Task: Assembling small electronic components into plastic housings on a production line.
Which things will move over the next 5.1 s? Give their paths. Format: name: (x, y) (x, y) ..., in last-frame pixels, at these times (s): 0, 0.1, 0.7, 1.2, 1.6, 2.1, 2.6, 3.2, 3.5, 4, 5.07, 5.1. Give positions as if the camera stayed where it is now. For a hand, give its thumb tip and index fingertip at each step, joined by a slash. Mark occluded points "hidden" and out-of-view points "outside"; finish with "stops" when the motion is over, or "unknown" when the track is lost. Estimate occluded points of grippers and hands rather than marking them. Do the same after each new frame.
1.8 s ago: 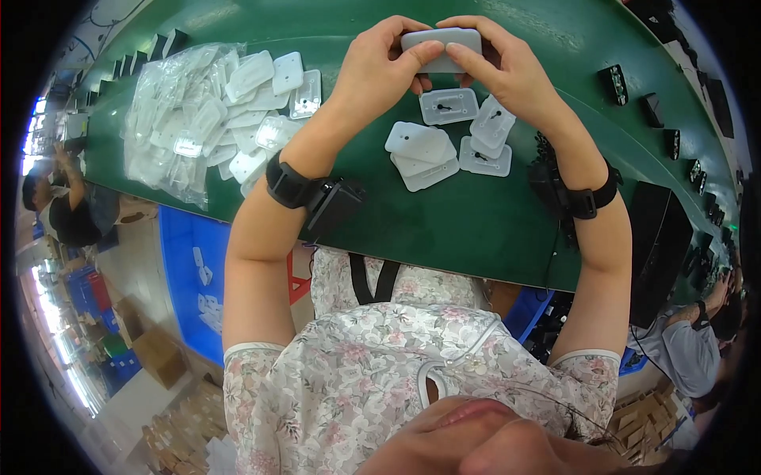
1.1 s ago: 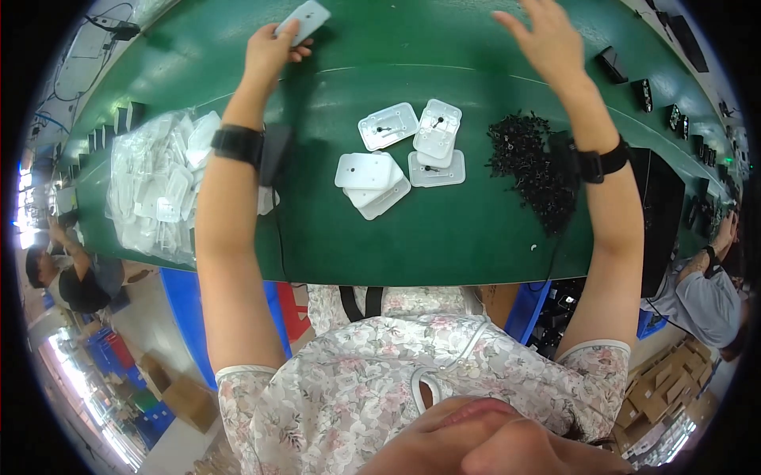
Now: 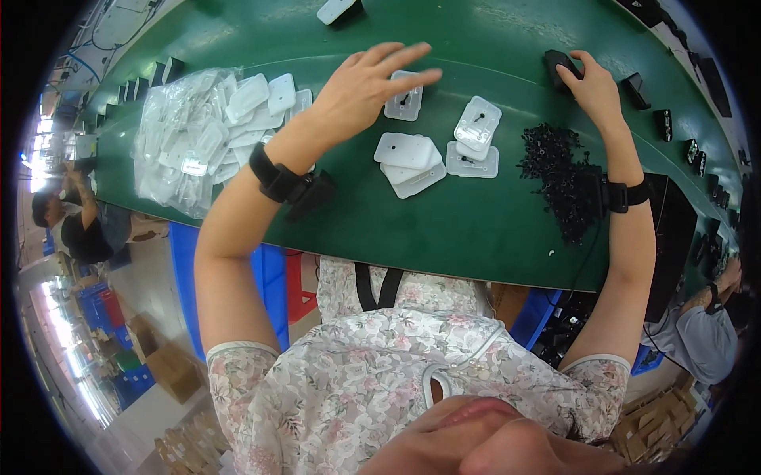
black plastic housing: (560, 68) (547, 59) (399, 74) (409, 75) (396, 74) (435, 68) (390, 11) (341, 15) stops
white plastic cover: (404, 97) (400, 98) (408, 89) (415, 90) (424, 74) (435, 57) (386, 4) (330, 8) stops
black plastic housing: (635, 90) (635, 90) (635, 90) (635, 90) (635, 90) (635, 90) (643, 116) (648, 136) (638, 118) (547, 62) (445, 75) (443, 76)
white plastic cover: (478, 122) (478, 122) (478, 122) (478, 122) (478, 122) (478, 122) (478, 122) (478, 122) (490, 118) (437, 76) hidden hidden
left hand: (383, 88)/(413, 65) (376, 93)/(418, 80) (362, 85)/(396, 54) (366, 96)/(409, 66) (383, 80)/(403, 55) (423, 53)/(420, 46) (367, 4)/(369, 14) (472, 101)/(435, 65) (480, 132)/(475, 99) (421, 78)/(436, 53) (391, 94)/(433, 67) (394, 92)/(432, 64)
right hand: (560, 67)/(571, 52) (552, 64)/(562, 49) (426, 77)/(416, 54) (436, 77)/(422, 53) (429, 74)/(416, 51) (446, 61)/(441, 40) (610, 56)/(597, 34) (629, 113)/(635, 91) (628, 97)/(641, 106) (558, 69)/(557, 48) (463, 80)/(446, 56) (465, 79)/(444, 55)

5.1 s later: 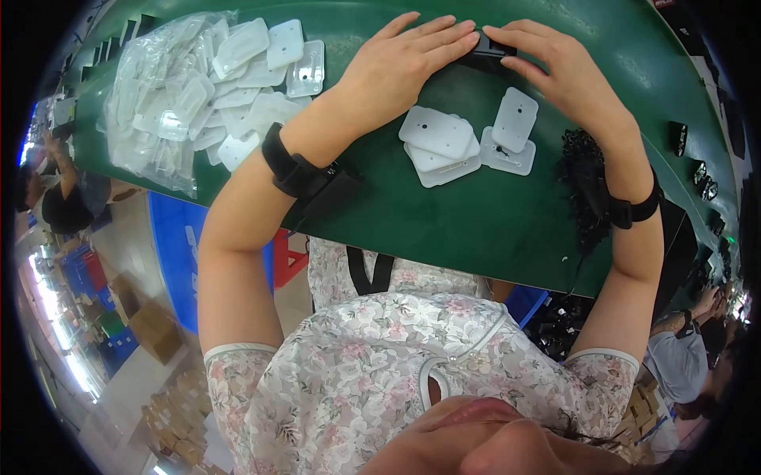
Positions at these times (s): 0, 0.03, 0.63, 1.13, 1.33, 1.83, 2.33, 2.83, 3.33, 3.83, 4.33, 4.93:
black plastic housing: (487, 52) (486, 52) (510, 47) (524, 40) outside outside stops
white plastic cover: hidden hidden (509, 36) (522, 29) outside outside stops
black plastic housing: (678, 138) (678, 138) (678, 138) (678, 138) (670, 123) (647, 87) (611, 89) (610, 89) (540, 70) (475, 87) (465, 83) (496, 34)
white plastic cover: (515, 119) (515, 119) (515, 119) (515, 119) (515, 119) (515, 119) (508, 109) (494, 66) (471, 77) hidden hidden (484, 39)
left hand: (415, 59)/(471, 38) (418, 57)/(471, 34) (483, 25)/(475, 15) (497, 14)/(484, 10) outside outside (496, 126)/(478, 77) (461, 63)/(468, 48) (440, 66)/(461, 34) (395, 88)/(459, 67) (400, 91)/(463, 72) (473, 35)/(460, 17)
right hand: (505, 61)/(490, 30) (507, 60)/(488, 29) (518, 45)/(510, 14) (545, 43)/(544, 15) (637, 81)/(656, 75) (637, 80)/(637, 71) (606, 93)/(613, 71) (606, 92)/(611, 70) (537, 74)/(537, 38) (495, 85)/(480, 55) (504, 91)/(478, 63) (499, 40)/(492, 9)

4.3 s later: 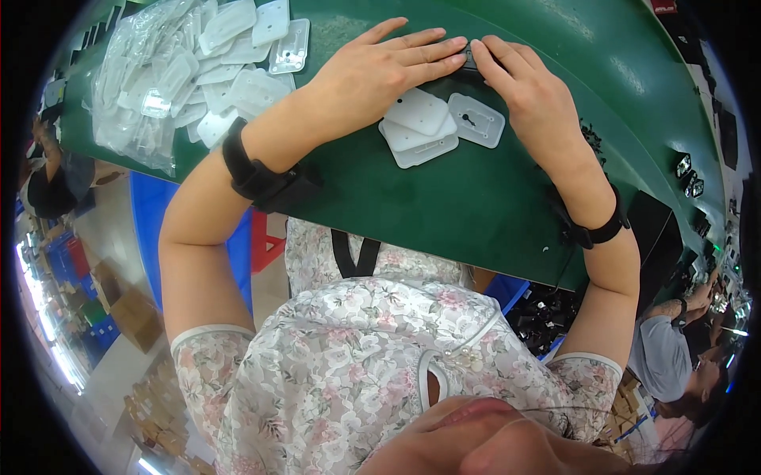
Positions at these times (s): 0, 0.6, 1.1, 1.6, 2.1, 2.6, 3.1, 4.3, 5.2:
black plastic housing: (468, 62) (499, 13) (541, 45) hidden hidden hidden hidden hidden outside
white plastic cover: hidden (486, 23) (520, 28) outside outside stops
white plastic cover: hidden hidden hidden hidden hidden hidden hidden (280, 49) (496, 65)
left hand: (395, 70)/(463, 54) (475, 20)/(462, 1) (513, 20)/(498, 10) outside (158, 52)/(156, 48) (210, 163)/(208, 162) (284, 98)/(251, 83) (257, 50)/(260, 35) (480, 82)/(500, 76)
right hand: (502, 78)/(479, 47) (502, 27)/outside (532, 33)/(535, 9) (550, 144)/(565, 123) (566, 130)/(575, 123) (605, 126)/(608, 124) (611, 136)/(614, 134) (523, 82)/(519, 66) (516, 89)/(522, 75)

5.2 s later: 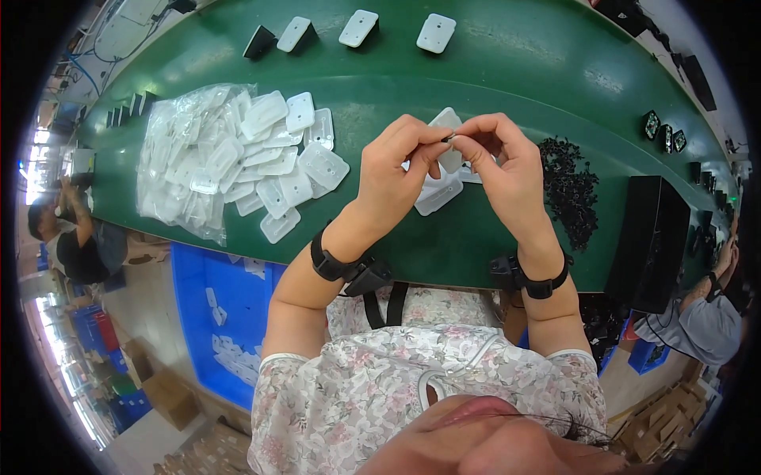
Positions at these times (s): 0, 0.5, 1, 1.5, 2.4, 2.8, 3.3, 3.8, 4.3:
white plastic cover: (444, 128) (449, 133) (447, 130) (446, 137) (379, 191) (231, 259) (254, 252) (247, 250) hidden
small black plastic pin: (448, 138) (442, 140) (440, 141) hidden hidden (231, 259) hidden hidden hidden
left hand: (437, 144)/(448, 135) (440, 147)/(441, 130) (434, 146)/(437, 143) (435, 144)/(439, 141) (346, 196)/(348, 176) (216, 263)/(220, 258) (260, 257)/(262, 255) (252, 255)/(252, 257) (280, 166)/(276, 153)
right hand: (460, 140)/(463, 128) (459, 143)/(464, 140) (450, 146)/(457, 144) (452, 148)/(462, 129) (387, 210)/(400, 189) (423, 191)/(430, 159) (546, 158)/(557, 150) (562, 155)/(569, 156) (563, 145)/(565, 140)

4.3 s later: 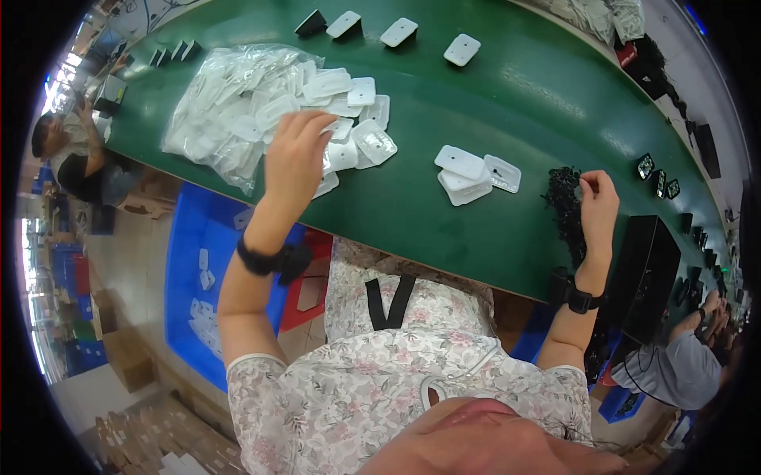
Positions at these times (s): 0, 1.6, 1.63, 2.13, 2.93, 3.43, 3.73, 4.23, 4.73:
white plastic cover: (337, 129) (521, 153) (521, 152) (520, 148) (521, 165) (237, 219) (267, 235) (262, 234) hidden
small black plastic pin: hidden (517, 153) (516, 154) (515, 157) (513, 162) (234, 219) hidden hidden hidden
left hand: (328, 132)/(329, 118) (507, 158)/(514, 142) (508, 159)/(514, 144) (510, 157)/(510, 153) (502, 156)/(508, 151) (220, 222)/(223, 216) (253, 233)/(257, 234) (239, 230)/(236, 230) (320, 191)/(301, 172)
right hand: (586, 179)/(589, 176) (526, 164)/(531, 162) (525, 164)/(530, 161) (519, 162)/(528, 162) (520, 174)/(530, 168) (586, 166)/(601, 159) (592, 169)/(597, 170) (600, 170)/(603, 171) (588, 159)/(587, 155)

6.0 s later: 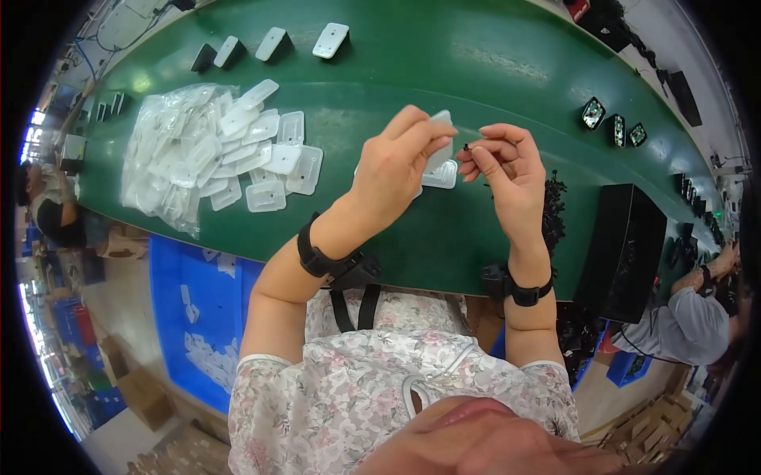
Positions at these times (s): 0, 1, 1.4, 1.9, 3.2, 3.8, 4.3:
white plastic cover: (438, 140) (450, 156) (462, 151) (461, 154) (442, 192) (252, 217) (238, 266)
small black plastic pin: (466, 147) (461, 156) (458, 154) (455, 162) hidden (259, 204) (241, 264)
left hand: (438, 141)/(448, 125) (444, 159)/(449, 154) (444, 161)/(449, 153) (451, 169)/(450, 160) (432, 189)/(427, 190) (233, 213)/(240, 205) (228, 265)/(230, 267)
right hand: (480, 148)/(483, 130) (474, 165)/(476, 156) (467, 168)/(471, 165) (462, 167)/(467, 165) (442, 194)/(452, 181) (516, 139)/(504, 126) (576, 147)/(594, 146)

